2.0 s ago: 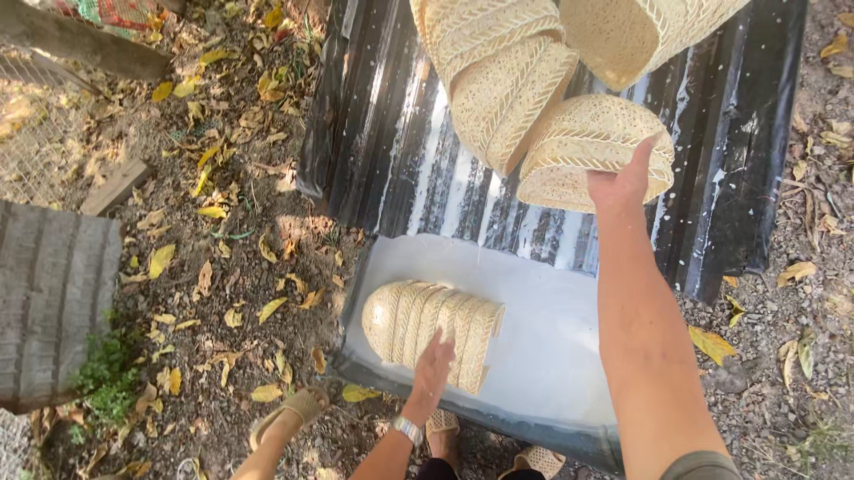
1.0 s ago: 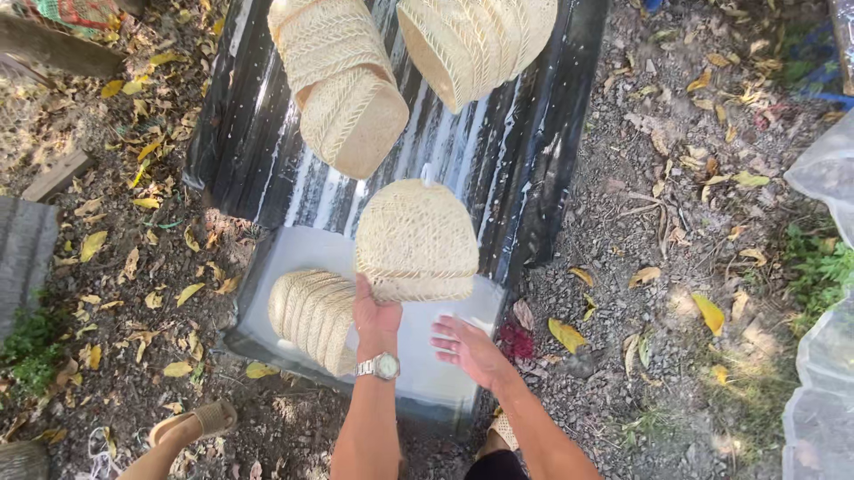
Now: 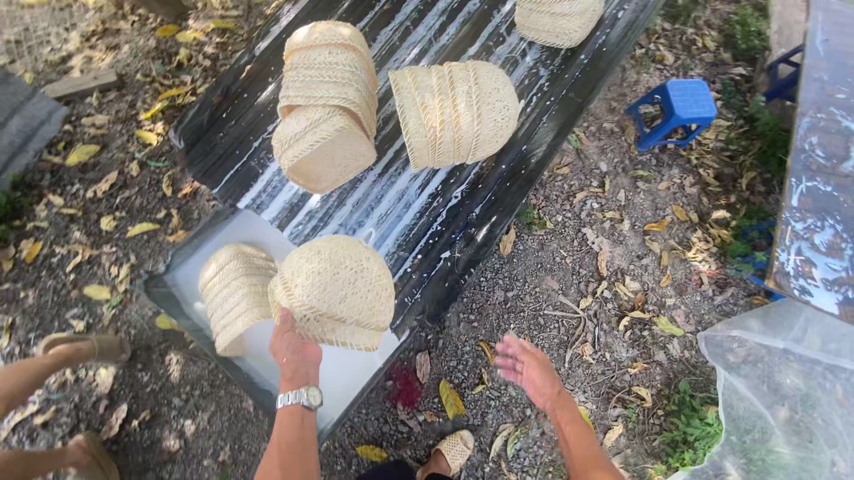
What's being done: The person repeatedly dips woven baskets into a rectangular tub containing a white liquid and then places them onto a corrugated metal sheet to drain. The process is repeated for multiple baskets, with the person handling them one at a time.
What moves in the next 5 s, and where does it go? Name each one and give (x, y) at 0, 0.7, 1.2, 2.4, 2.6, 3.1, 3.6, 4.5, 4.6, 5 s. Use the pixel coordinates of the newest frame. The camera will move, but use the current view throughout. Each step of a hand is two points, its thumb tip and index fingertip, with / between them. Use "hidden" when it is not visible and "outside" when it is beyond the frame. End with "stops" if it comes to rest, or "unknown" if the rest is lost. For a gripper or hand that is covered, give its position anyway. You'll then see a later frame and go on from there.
small stack of two woven baskets: (334, 292) (418, 167) (432, 155) (475, 161) (471, 154) (474, 119) (507, 26) outside outside outside
stack of nested woven baskets: (454, 113) (454, 113) (508, 64) (512, 91) (512, 78) (530, 40) outside outside outside outside
left hand: (284, 309)/(291, 299) (394, 182)/(387, 174) (414, 167)/(405, 166) (480, 156)/(479, 160) (481, 144)/(478, 146) (496, 112)/(493, 113) (543, 27)/(537, 30) outside outside outside
right hand: (511, 338)/(500, 336) (507, 145)/(516, 111) (534, 109)/(511, 78) (551, 59)/(550, 55) (545, 66)/(539, 69) (574, 35)/(553, 52) outside outside outside outside

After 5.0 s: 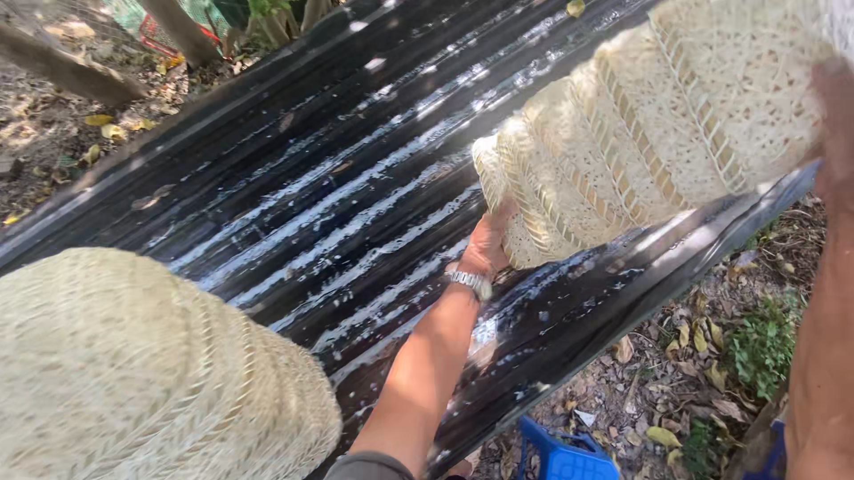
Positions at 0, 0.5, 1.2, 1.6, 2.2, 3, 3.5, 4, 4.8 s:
stack of nested woven baskets: (667, 127) (599, 101) (593, 127) (593, 127) (593, 127) (593, 127) (593, 127) (593, 127) hidden
tall stack of nested woven baskets: (153, 373) (153, 373) (153, 373) (153, 373) (252, 296) (441, 199) (469, 202) (436, 205) (335, 167)
left hand: (511, 200)/(528, 190) (469, 163)/(469, 158) (482, 219)/(475, 206) (349, 429)/(362, 415) (272, 375)/(300, 354) (322, 201)/(357, 186) (347, 200)/(380, 183) (332, 197)/(345, 184) (151, 465)/(180, 449)
right hand: (814, 72)/(798, 55) (545, 121)/(616, 31) (668, 188)/(677, 163) (430, 327)/(433, 308) (397, 319)/(386, 309) (538, 263)/(521, 261) (539, 249)/(523, 236) (538, 255)/(528, 257) (346, 371)/(346, 346)

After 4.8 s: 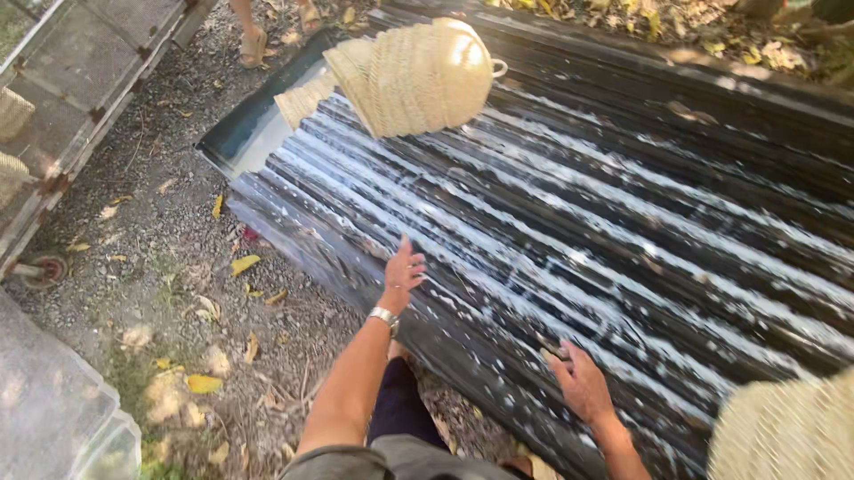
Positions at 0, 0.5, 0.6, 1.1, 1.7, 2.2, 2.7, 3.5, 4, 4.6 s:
crooked stack of nested woven baskets: (411, 77) (411, 77) (411, 77) (411, 45) (547, 113) (752, 149) (651, 204) (705, 190) (656, 228) (656, 228)
left hand: (406, 241)/(416, 247) (339, 67)/(351, 88) (346, 47)/(350, 73) (367, 76)/(364, 69) (462, 135)/(472, 131) (602, 173)/(624, 180) (583, 154)/(600, 157) (643, 115)/(669, 139) (585, 149)/(593, 171) (294, 205)/(311, 213)
right hand: (551, 359)/(564, 341) (524, 85)/(542, 100) (517, 52)/(541, 69) (498, 70)/(506, 85) (579, 145)/(654, 129) (668, 110)/(780, 45) (642, 214)/(696, 205) (746, 250)/(733, 243) (626, 237)/(683, 248) (515, 299)/(522, 294)

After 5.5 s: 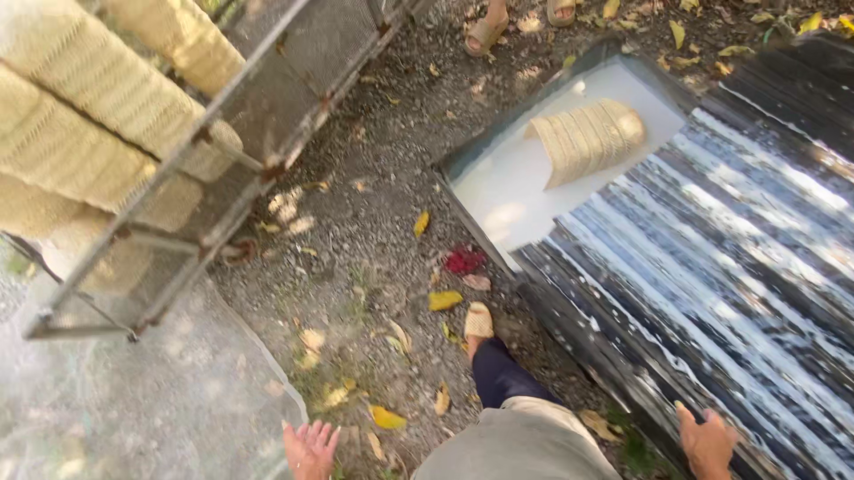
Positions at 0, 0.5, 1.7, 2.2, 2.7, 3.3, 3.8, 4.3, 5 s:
stack of nested woven baskets: (587, 141) (587, 141) (587, 141) (484, 131) (487, 146) (500, 146) (500, 158) (495, 158) (474, 165)
left hand: (281, 419)/(306, 421) (182, 290)/(212, 300) (407, 97)/(414, 103) (490, 120)/(496, 126) (506, 127)/(509, 122) (528, 124)/(534, 109) (536, 128)/(538, 131) (534, 133)/(536, 139) (516, 137)/(519, 146)
right hand: (666, 386)/(705, 396) (558, 280)/(580, 290) (393, 172)/(403, 188) (466, 154)/(471, 159) (481, 179)/(487, 173) (498, 179)/(503, 174) (494, 191)/(499, 181) (487, 193)/(493, 186) (470, 213)/(478, 210)

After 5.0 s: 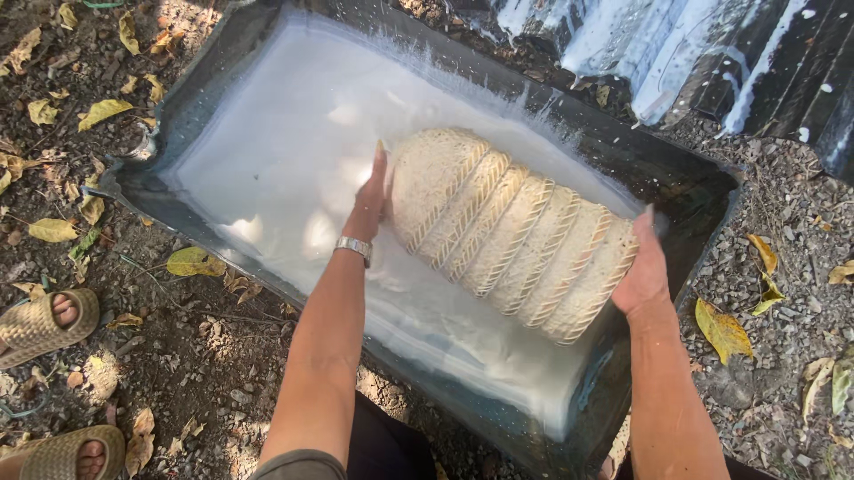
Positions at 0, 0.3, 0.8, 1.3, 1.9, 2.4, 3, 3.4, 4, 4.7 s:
stack of nested woven baskets: (507, 233) (506, 273) (440, 325) outside hidden hidden outside outside hidden hidden
long stack of nested woven baskets: hidden hidden hidden hidden hidden (748, 357) (748, 357) (748, 357) (748, 357) (547, 202)
left hand: (387, 159)/(391, 160) (390, 180)/(414, 181) (278, 174)/(329, 178) unknown
right hand: (642, 218)/(603, 207) (582, 273)/(575, 250) (520, 298)/(510, 264) unknown

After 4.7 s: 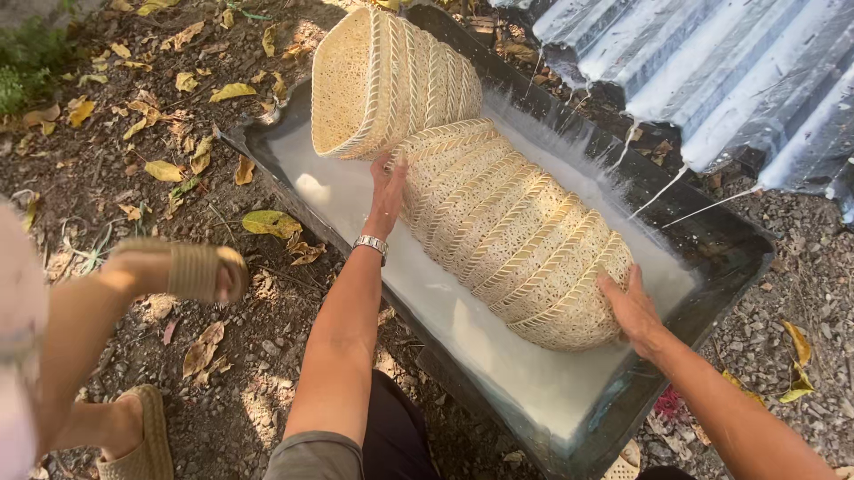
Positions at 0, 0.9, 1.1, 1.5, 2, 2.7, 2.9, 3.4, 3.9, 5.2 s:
long stack of nested woven baskets: (510, 233) (518, 244) (520, 227) (509, 226) (500, 239) (507, 242) (503, 243) (479, 305) (488, 267) (472, 272)
short stack of nested woven baskets: (394, 83) (394, 83) (394, 83) (394, 83) (394, 83) (394, 83) (394, 83) (346, 171) (328, 154) (328, 154)
left hand: (406, 160)/(386, 150) (405, 200)/(410, 183) (409, 172)/(395, 181) (402, 176)/(382, 195) (387, 179)/(375, 181) (434, 155)/(413, 149) (438, 139)/(417, 124) (364, 190)/(319, 156) (376, 214)/(356, 219) (375, 237)/(369, 249)
right hand: (598, 272)/(637, 261) (629, 231)/(616, 249) (636, 230)/(620, 254) (610, 241)/(599, 266) (591, 252)/(584, 279) (605, 249)/(597, 273) (587, 245)/(595, 238) (521, 319)/(538, 292) (554, 297)/(583, 285) (581, 314)/(599, 330)

